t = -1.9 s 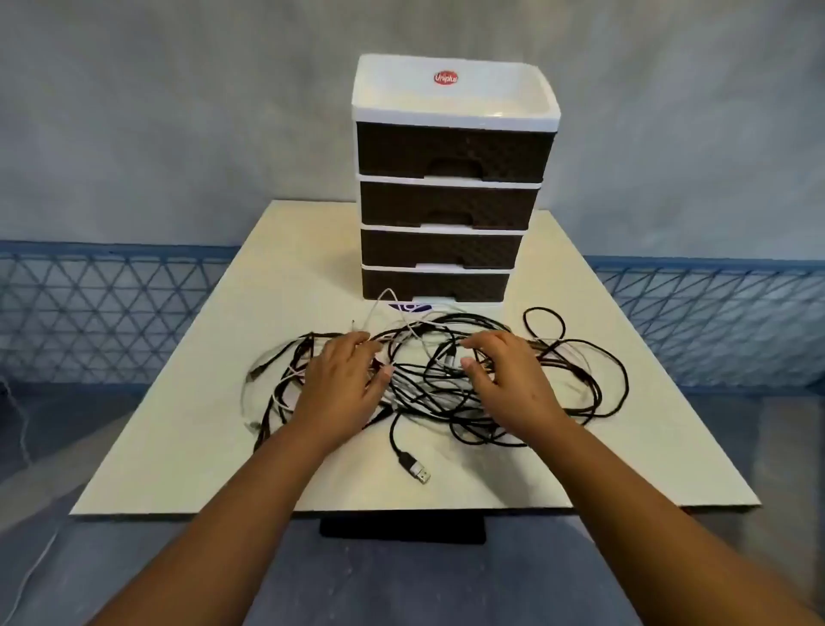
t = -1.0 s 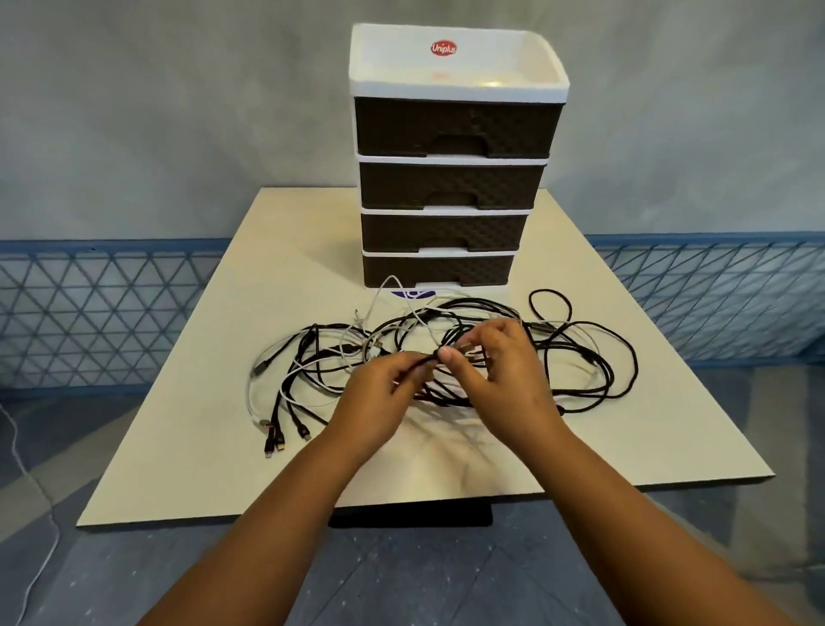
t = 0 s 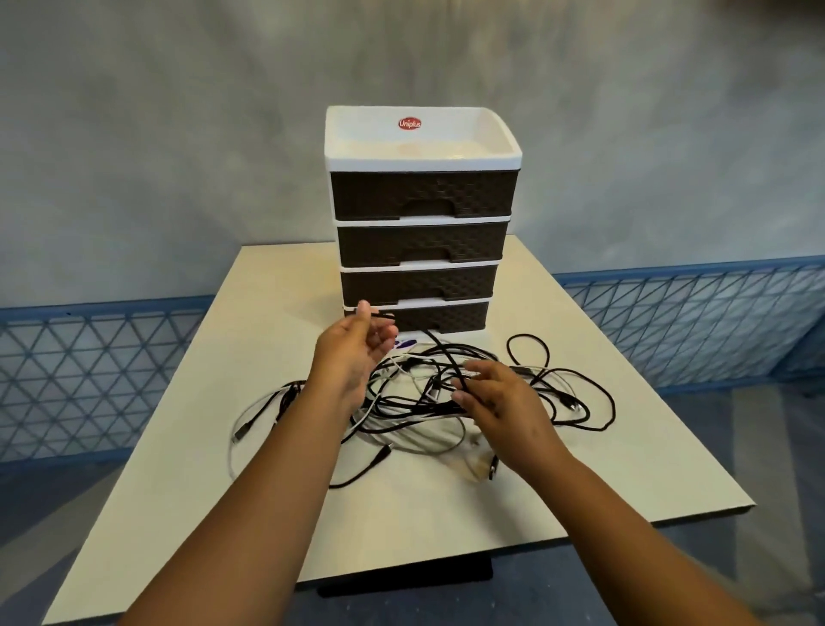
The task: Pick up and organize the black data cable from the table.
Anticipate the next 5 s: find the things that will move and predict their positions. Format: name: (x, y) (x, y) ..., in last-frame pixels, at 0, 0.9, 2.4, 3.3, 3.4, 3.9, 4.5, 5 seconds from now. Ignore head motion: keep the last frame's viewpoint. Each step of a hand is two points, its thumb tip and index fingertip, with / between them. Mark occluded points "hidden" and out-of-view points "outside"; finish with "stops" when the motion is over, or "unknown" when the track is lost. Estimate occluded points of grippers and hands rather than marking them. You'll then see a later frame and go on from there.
black USB cable with silver plug: (442, 347) (519, 259) (444, 226) (490, 265) (506, 231) (524, 234) (360, 362) (343, 364)
tangle of black and white cables: (432, 394) (410, 397) (434, 391) (437, 398) (438, 398) (438, 415) stops
left hand: (366, 302)/(384, 314) (522, 368)/(496, 340) (376, 144)/(403, 153) (452, 385)/(449, 372) (455, 389)/(448, 378) (398, 298)/(425, 312) (307, 430)/(328, 449) (287, 452)/(313, 466)
right hand: (453, 394)/(452, 391) (530, 203)/(507, 224) (461, 384)/(444, 379) (496, 234)/(480, 244) (516, 194)/(500, 204) (562, 234)/(546, 239) (514, 409)/(562, 373) (384, 428)/(371, 413)

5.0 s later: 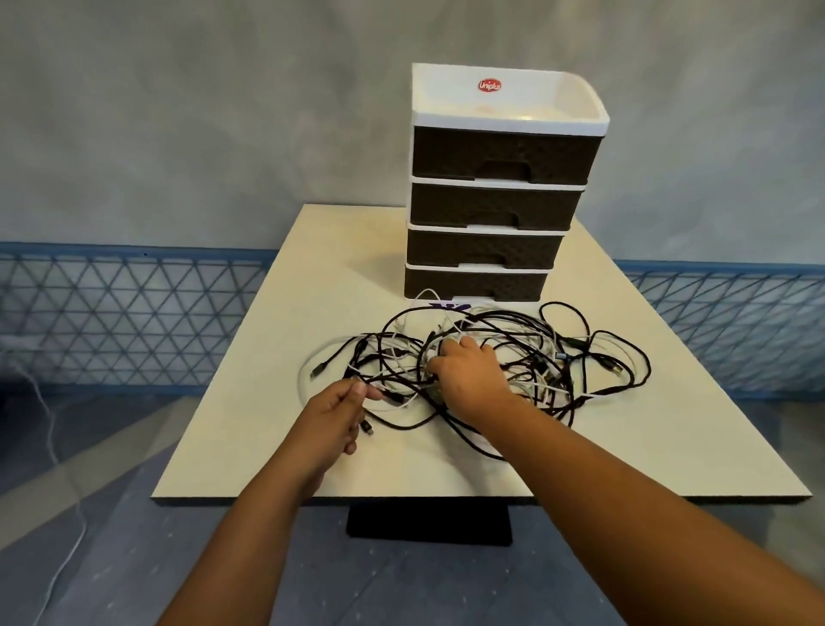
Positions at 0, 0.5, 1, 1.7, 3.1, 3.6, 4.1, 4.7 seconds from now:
black USB cable with silver plug: (412, 311) (529, 238) outside outside (292, 394) (303, 393) (329, 378) (321, 401)
tangle of black and white cables: (490, 368) (495, 379) (495, 379) (495, 379) (487, 359) (484, 341) (462, 329) (473, 370)
left hand: (361, 381)/(382, 397) (406, 397)/(422, 435) (600, 614)/outside outside (270, 279)/(284, 275) (288, 289)/(300, 293) (331, 282)/(348, 289) (322, 299)/(344, 305)
right hand: (443, 376)/(430, 363) (548, 241)/(535, 237) outside outside (354, 365)/(346, 367) (366, 343)/(372, 358) (421, 221)/(411, 237) (440, 283)/(434, 286)

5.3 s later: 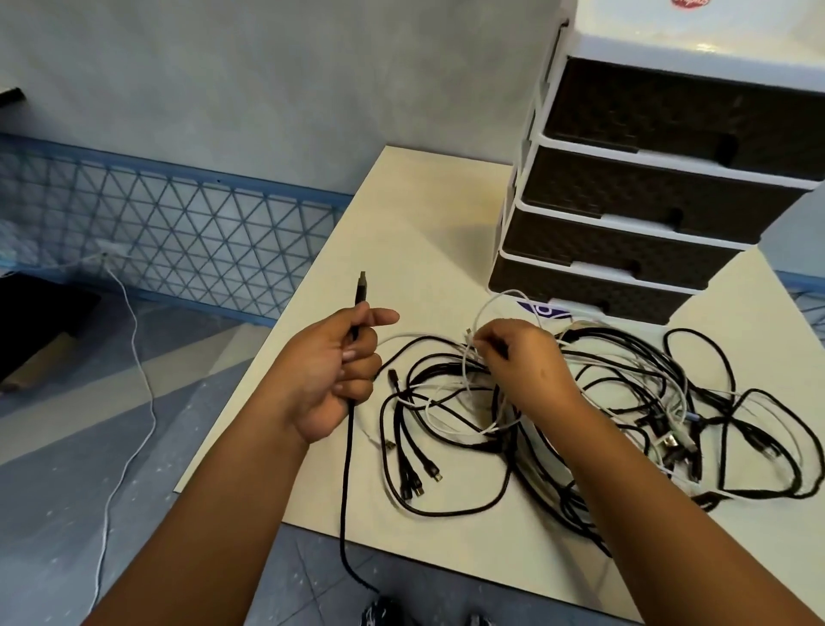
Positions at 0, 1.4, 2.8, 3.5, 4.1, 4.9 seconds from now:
black USB cable with silver plug: (348, 452) (401, 441) (449, 431) (396, 387) (450, 396) (448, 379)
black multi-head charging cable: (415, 395) (681, 137) (498, 341) (488, 314) (563, 285) (523, 258)
tangle of black and white cables: (606, 419) (708, 419) (708, 419) (636, 404) (622, 387) (609, 380)
left hand: (368, 307)/(394, 320) (449, 310)/(446, 329) (444, 179)/(473, 196) (453, 189)/(451, 197) (557, 189)/(567, 207) (491, 167)/(483, 181)
right hand: (480, 342)/(473, 340) (629, 174)/(618, 165) (479, 351)/(484, 356) (555, 249)/(537, 247) (533, 291)/(532, 294) (532, 289)/(554, 317)

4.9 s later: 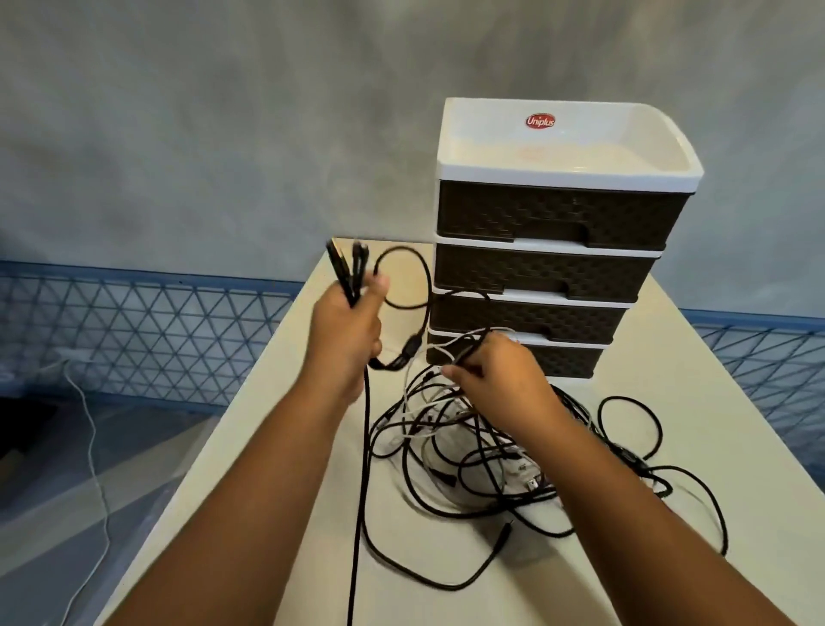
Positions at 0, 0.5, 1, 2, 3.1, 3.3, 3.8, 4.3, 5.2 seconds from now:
black USB cable with silver plug: (365, 465) (370, 533) (384, 534) (384, 474) (339, 479) (335, 482) (315, 511) outside outside
black multi-head charging cable: (412, 346) (460, 319) (493, 247) (426, 340) (382, 322) (380, 338) (372, 364) outside outside
tangle of black and white cables: (483, 452) (501, 443) (511, 450) (483, 449) (483, 444) (483, 445) (471, 457) (513, 455) (513, 455)
left hand: (382, 270)/(380, 281) (482, 367)/(467, 377) (490, 368)/(478, 362) (428, 283)/(422, 292) (361, 253)/(349, 268) (360, 269)/(349, 284) (354, 290)/(356, 292) (617, 535)/(612, 558) outside
right hand: (442, 366)/(465, 389) (454, 294)/(467, 323) (531, 168)/(517, 194) (478, 387)/(481, 360) (489, 278)/(482, 285) (478, 267)/(464, 269) (497, 306)/(492, 314) outside outside

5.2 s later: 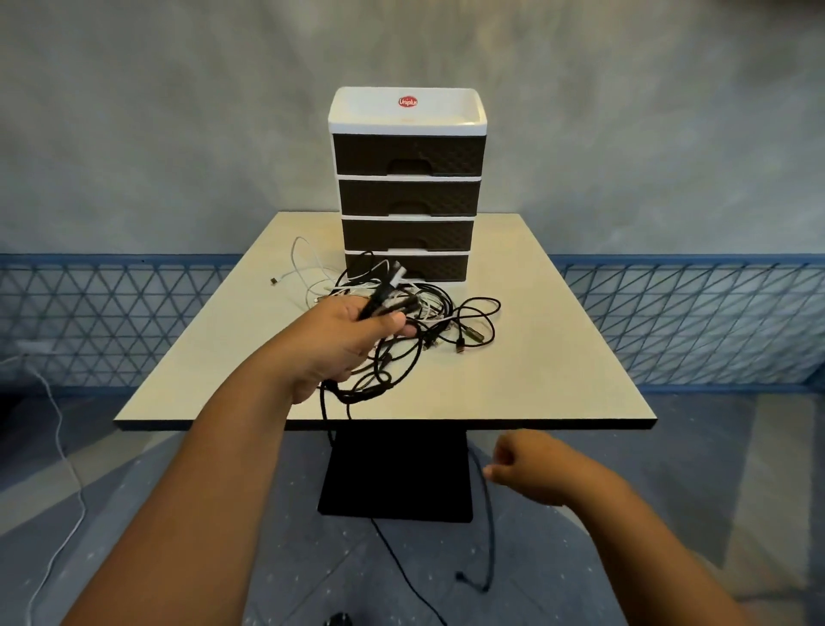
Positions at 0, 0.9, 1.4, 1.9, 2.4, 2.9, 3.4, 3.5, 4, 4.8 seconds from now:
black USB cable with silver plug: (325, 416) (364, 367) (318, 346) (296, 322) (312, 306) (279, 289) (250, 302) (243, 309) (252, 305) (260, 303)
black multi-head charging cable: (367, 391) (375, 386) (331, 368) (299, 344) (298, 338) (277, 308) (248, 273) (243, 277) (265, 279) (262, 273)
black data cable: hidden (368, 363) (368, 363) (331, 348) (302, 241) (244, 272) (263, 236) (269, 215) (274, 135) (268, 132)
tangle of black and white cables: (419, 316) (419, 316) (419, 316) (419, 316) (419, 316) (419, 316) (387, 305) (362, 309) (367, 300) (367, 300)
left hand: (400, 315)/(409, 329) (345, 267)/(361, 271) (301, 250)/(309, 260) (300, 248)/(299, 254) (329, 239)/(352, 247) (290, 203)/(287, 217) (227, 152)/(227, 173) (238, 163)/(233, 182) (304, 183)/(306, 187) (268, 167)/(274, 172)
right hand: (486, 466)/(499, 467) (367, 400)/(366, 427) (385, 380)/(386, 391) (365, 339)/(372, 353) (328, 220)/(322, 231) (282, 309)/(294, 292) (328, 269)/(317, 270) (338, 224)/(327, 224) (324, 157)/(314, 140) (344, 139)/(343, 166)

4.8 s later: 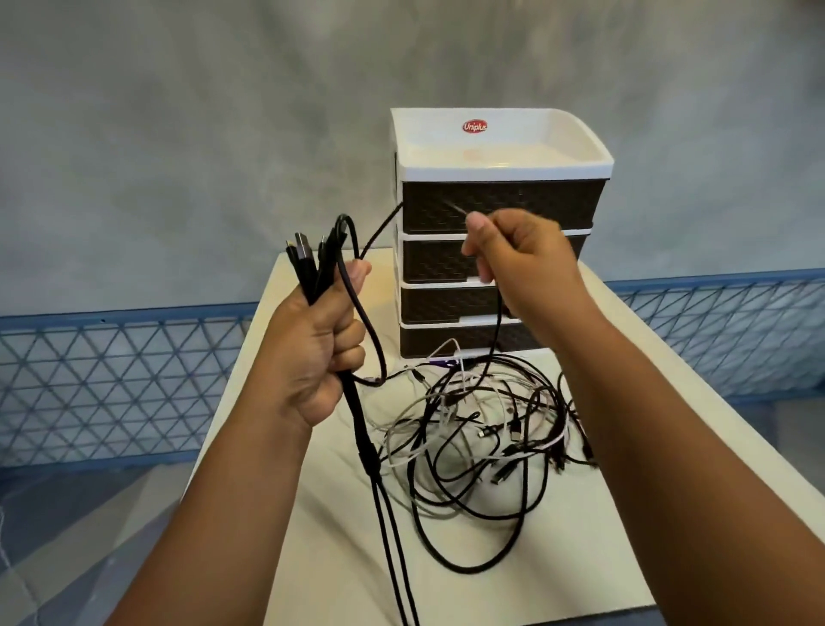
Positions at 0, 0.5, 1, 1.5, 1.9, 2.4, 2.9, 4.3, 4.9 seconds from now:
black USB cable with silver plug: (382, 523) (398, 593) outside outside outside outside outside (389, 472) (456, 468)
black multi-head charging cable: (369, 456) (389, 529) outside outside outside outside outside (391, 515) (462, 496)
black data cable: (387, 222) (420, 333) hidden hidden outside outside outside (410, 550) (517, 526)
thick black cable: (463, 526) (463, 526) (463, 526) (463, 526) (463, 526) (463, 526) (463, 526) (497, 274) (439, 428)
tangle of black and white cables: (483, 426) (483, 426) (483, 426) (483, 426) (483, 426) (483, 426) (483, 426) (492, 402) (510, 438)
left hand: (364, 269)/(363, 269) (442, 319)/(424, 319) outside outside (747, 603)/outside outside (583, 412)/(608, 573) (416, 332)/(438, 363) (480, 328)/(466, 353)
right hand: (474, 210)/(465, 249) (567, 357)/(559, 362) (712, 574)/(695, 433) outside outside outside outside (521, 276)/(499, 294) (492, 384)/(481, 387)

